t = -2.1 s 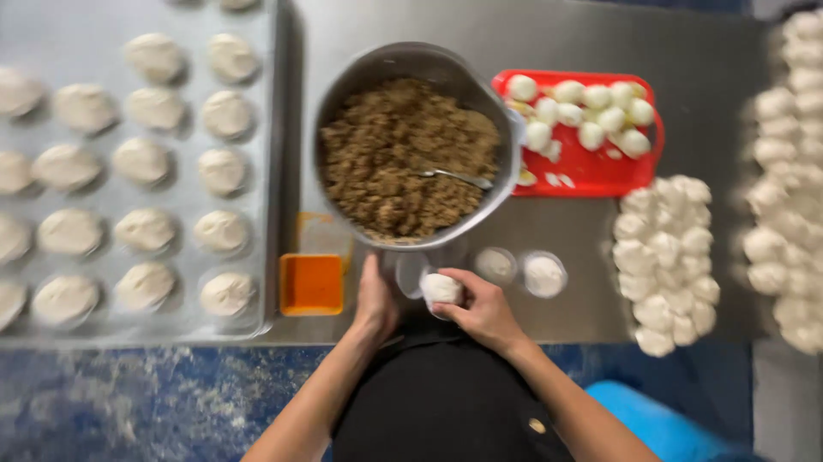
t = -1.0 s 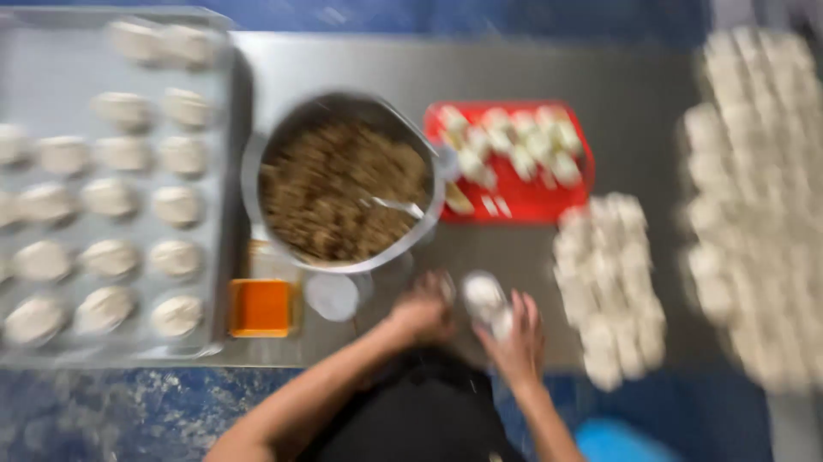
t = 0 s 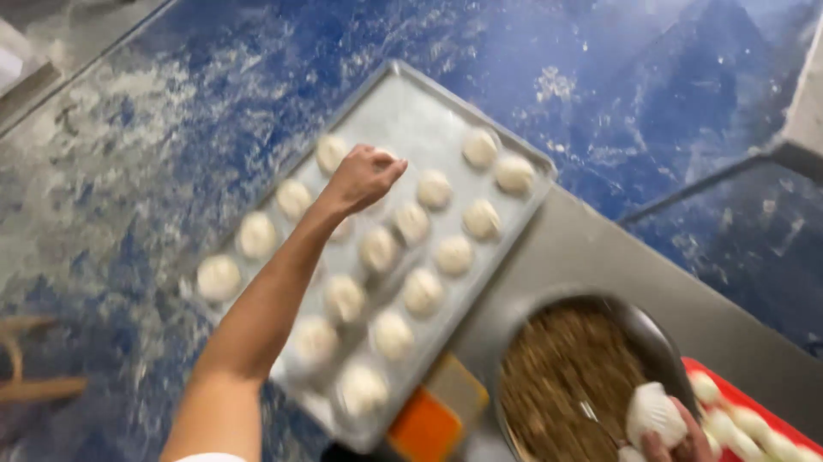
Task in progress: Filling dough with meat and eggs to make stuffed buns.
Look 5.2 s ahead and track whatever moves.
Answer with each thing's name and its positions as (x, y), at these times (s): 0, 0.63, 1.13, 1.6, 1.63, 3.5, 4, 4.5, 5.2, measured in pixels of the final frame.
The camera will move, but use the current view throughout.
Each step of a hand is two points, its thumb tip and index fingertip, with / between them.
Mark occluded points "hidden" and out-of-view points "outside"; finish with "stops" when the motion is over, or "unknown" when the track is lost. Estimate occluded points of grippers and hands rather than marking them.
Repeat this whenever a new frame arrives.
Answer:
white stuffed bun: hidden hidden (439, 121) (433, 86) stops
white stuffed bun in paper liner: (386, 157) (368, 132) (365, 96) stops
white stuffed bun in paper liner: (526, 344) (385, 96) (406, 70) stops
left hand: (403, 168)/(399, 170) (391, 163)/(382, 159) (409, 191)/(403, 137) unknown

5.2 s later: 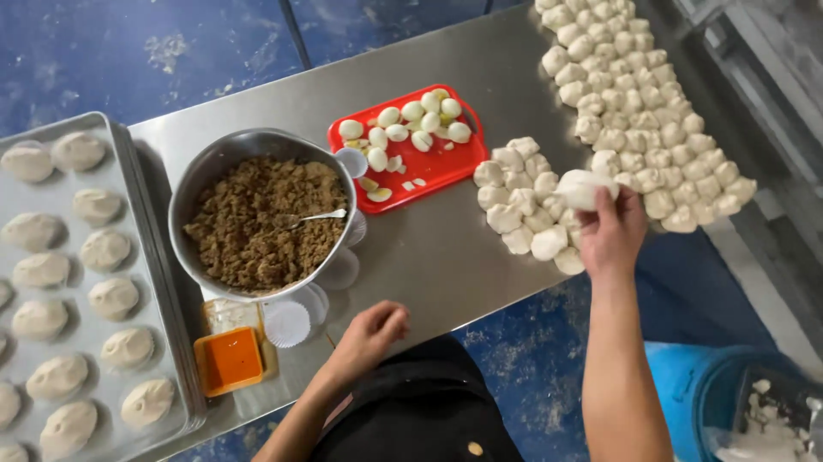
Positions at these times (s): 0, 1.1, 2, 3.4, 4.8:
white bun dough piece: (585, 190) (263, 330) (253, 369) (261, 239) (271, 261)
metal spoon: (315, 217) (315, 217) (311, 242) (290, 218) (324, 226)
boiled egg wedge: (379, 195) (379, 195) (379, 195) (379, 195) (400, 198)
left hand: (399, 316)/(403, 316) (224, 268)/(293, 235) (232, 354)/(265, 349) (241, 231)/(255, 221) (252, 252)/(267, 243)
right hand: (600, 192)/(602, 187) (274, 293)/(277, 237) (318, 243)/(324, 238) (289, 232)/(274, 214) (397, 200)/(405, 190)

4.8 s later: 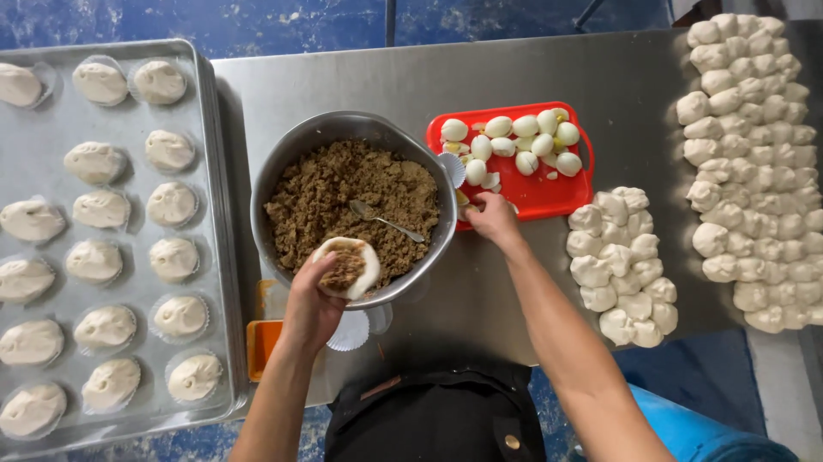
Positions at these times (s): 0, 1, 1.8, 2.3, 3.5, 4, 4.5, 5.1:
white bun dough piece: (345, 267) (445, 320) (452, 346) (452, 329) (468, 346) (448, 341) (440, 312) (453, 316)
boiled egg wedge: (471, 209) (480, 318) (455, 347) (456, 325) hidden (450, 354) hidden hidden
left hand: (329, 255)/(341, 243) (441, 311)/(451, 299) (457, 344)/(462, 320) (457, 336)/(459, 301) (472, 366)/(475, 329) (443, 339)/(452, 300) (433, 324)/(431, 282) (434, 343)/(454, 288)
right hand: (466, 209)/(475, 198) (485, 315)/(483, 304) (480, 351)/(480, 336) (485, 341)/(488, 333) (474, 365)/(471, 335) (461, 351)/(467, 317) (454, 331)/(463, 315) (457, 329)/(466, 309)

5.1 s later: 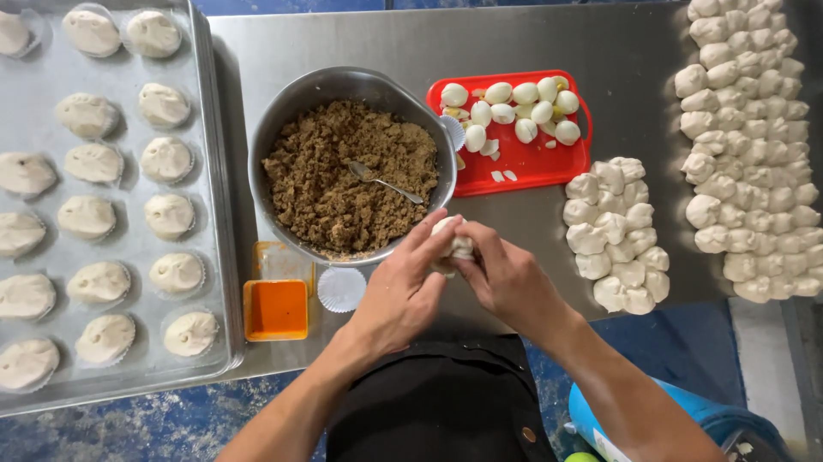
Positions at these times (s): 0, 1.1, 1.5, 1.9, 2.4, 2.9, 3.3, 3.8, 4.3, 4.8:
white bun dough piece: (451, 244) (464, 266) (461, 237) (461, 241) (467, 250) (450, 254) (443, 269) (444, 286) (478, 278) (575, 268)
white paper liner: hidden hidden hidden hidden hidden hidden (360, 282) (360, 282) (360, 282) (512, 251)
left hand: (432, 269)/(452, 215) (442, 225)/(495, 227) (405, 206)/(460, 211) (432, 215)/(469, 219) (454, 223)/(474, 226) (414, 203)/(465, 238) (417, 205)/(469, 247) (413, 240)/(443, 261) (432, 302)/(418, 291) (491, 247)/(496, 262)
right hand: (455, 259)/(465, 237) (479, 275)/(485, 263) (482, 250)/(490, 237) (480, 253)/(481, 238) (478, 257)/(481, 236) (477, 271)/(478, 215) (450, 277)/(446, 249) (433, 316)/(446, 245) (474, 291)/(487, 263) (561, 277)/(586, 260)

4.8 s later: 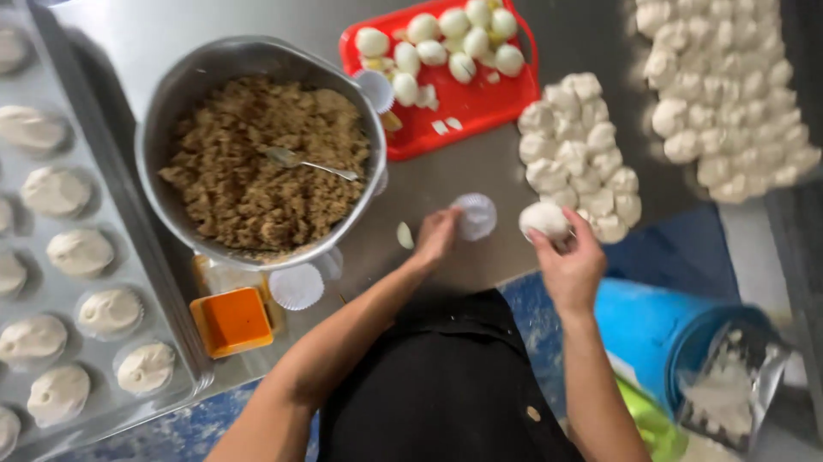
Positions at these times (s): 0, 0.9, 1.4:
white bun dough piece: (544, 222) (494, 218) hidden
white bun dough piece: hidden (585, 165) (481, 221)
left hand: (458, 209)/(467, 223) (460, 225)/(460, 217) (442, 134)/(513, 128)
right hand: (531, 233)/(555, 211) (586, 157)/(601, 155) (520, 204)/(521, 176)

